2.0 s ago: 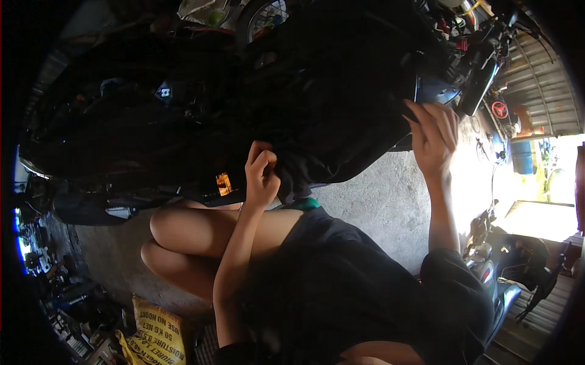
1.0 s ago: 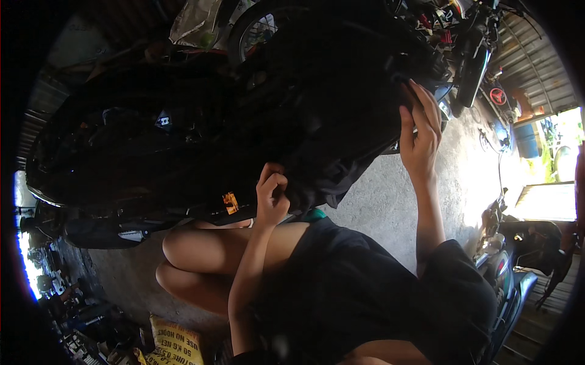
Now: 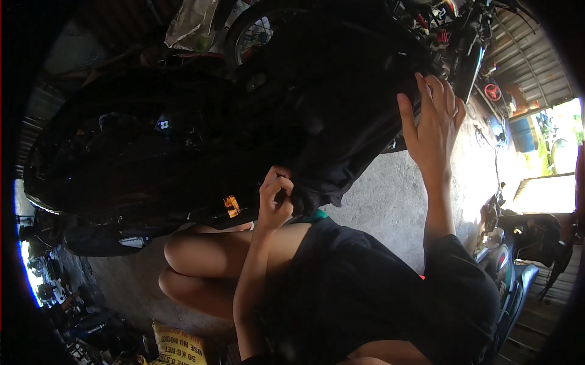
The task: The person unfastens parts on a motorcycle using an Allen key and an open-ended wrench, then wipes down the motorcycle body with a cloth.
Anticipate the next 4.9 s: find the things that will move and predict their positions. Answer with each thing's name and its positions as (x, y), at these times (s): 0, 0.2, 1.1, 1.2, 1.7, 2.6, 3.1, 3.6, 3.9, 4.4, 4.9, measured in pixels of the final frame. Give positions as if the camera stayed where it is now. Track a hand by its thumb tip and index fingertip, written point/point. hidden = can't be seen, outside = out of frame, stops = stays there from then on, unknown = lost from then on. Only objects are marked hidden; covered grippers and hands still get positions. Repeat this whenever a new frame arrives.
black cloth: (352, 139) (356, 134) (354, 140) (357, 138) (350, 146) (356, 146) (346, 149) (329, 188) (327, 173) (318, 172) (318, 159)
left hand: (292, 193)/(288, 194) (294, 194)/(293, 193) (288, 197)/(291, 194) (290, 196)/(294, 193) (308, 185)/(293, 167) (315, 192)/(306, 166) (317, 194)/(310, 172) (319, 196)/(314, 172) (320, 198)/(317, 176) (297, 181)/(295, 170) (297, 175)/(294, 164)
right hand: (397, 95)/(420, 78) (391, 86)/(414, 64) (395, 98)/(417, 74) (396, 89)/(420, 68) (401, 105)/(403, 85) (413, 93)/(418, 73) (380, 124)/(378, 108) (304, 155)/(308, 140) (329, 148)/(320, 135) (322, 132)/(320, 125) (315, 115)/(312, 110)

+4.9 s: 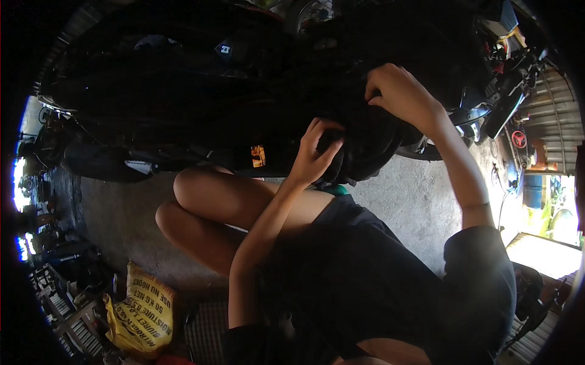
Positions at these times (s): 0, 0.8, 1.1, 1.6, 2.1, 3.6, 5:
black cloth: (364, 132) (371, 121) (400, 118) (387, 114) (387, 114) (399, 111) (400, 108)
left hand: (339, 141)/(340, 130) (350, 155)/(352, 144) (359, 160)/(354, 131) (352, 162)/(350, 143) (350, 160)/(348, 143) (349, 148)/(346, 133) (353, 150)/(351, 130)
right hand: (373, 92)/(371, 87) (394, 84)/(394, 79) (445, 69)/(446, 67) (407, 53)/(407, 49) (399, 48)/(400, 44) (443, 54)/(444, 52) (437, 47)/(439, 46)

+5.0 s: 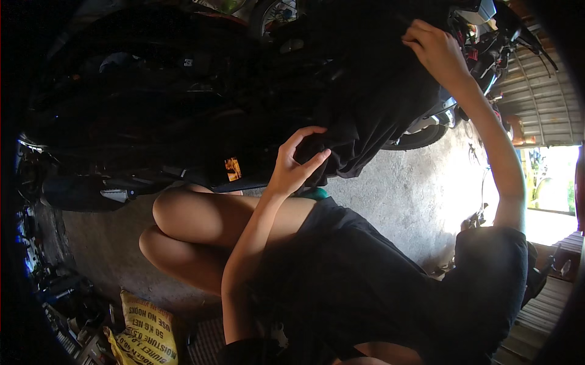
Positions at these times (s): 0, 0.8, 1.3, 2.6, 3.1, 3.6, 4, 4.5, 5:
black cloth: (373, 105) (372, 112) (357, 113) (356, 112) (357, 114) (349, 120) (363, 112) (356, 123) (355, 117)
left hand: (328, 153)/(324, 133) (327, 153)/(323, 137) (333, 163)/(332, 147) (333, 163)/(331, 148) (332, 163)/(330, 149) (333, 164)/(330, 149) (333, 163)/(332, 148) (339, 183)/(344, 174) (340, 180)/(344, 171)
right hand: (408, 39)/(410, 37) (412, 53)/(414, 50) (343, 52)/(342, 48) (360, 50)/(350, 45) (361, 54)/(349, 49) (344, 68)/(336, 66) (375, 56)/(368, 51) (351, 61)/(346, 59) (356, 58)/(347, 56)

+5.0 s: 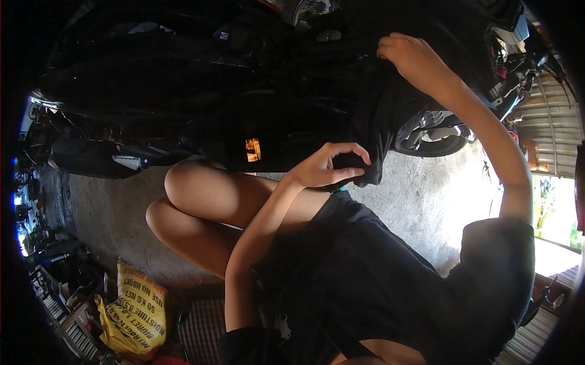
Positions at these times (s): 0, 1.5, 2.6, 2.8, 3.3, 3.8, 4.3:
black cloth: (384, 114) (385, 111) (378, 110) (371, 120) (420, 136) (405, 117) (411, 119)
left hand: (362, 175)/(367, 166) (361, 171)/(365, 162) (362, 172)/(365, 164) (362, 172)/(364, 163) (360, 158)/(363, 144) (332, 150)/(342, 125) (339, 152)/(346, 125)
right hand: (391, 57)/(382, 54) (391, 46)/(385, 37) (379, 54)/(360, 40) (368, 65)/(347, 55) (485, 134)/(481, 135) (470, 94)/(476, 91) (479, 94)/(480, 89)

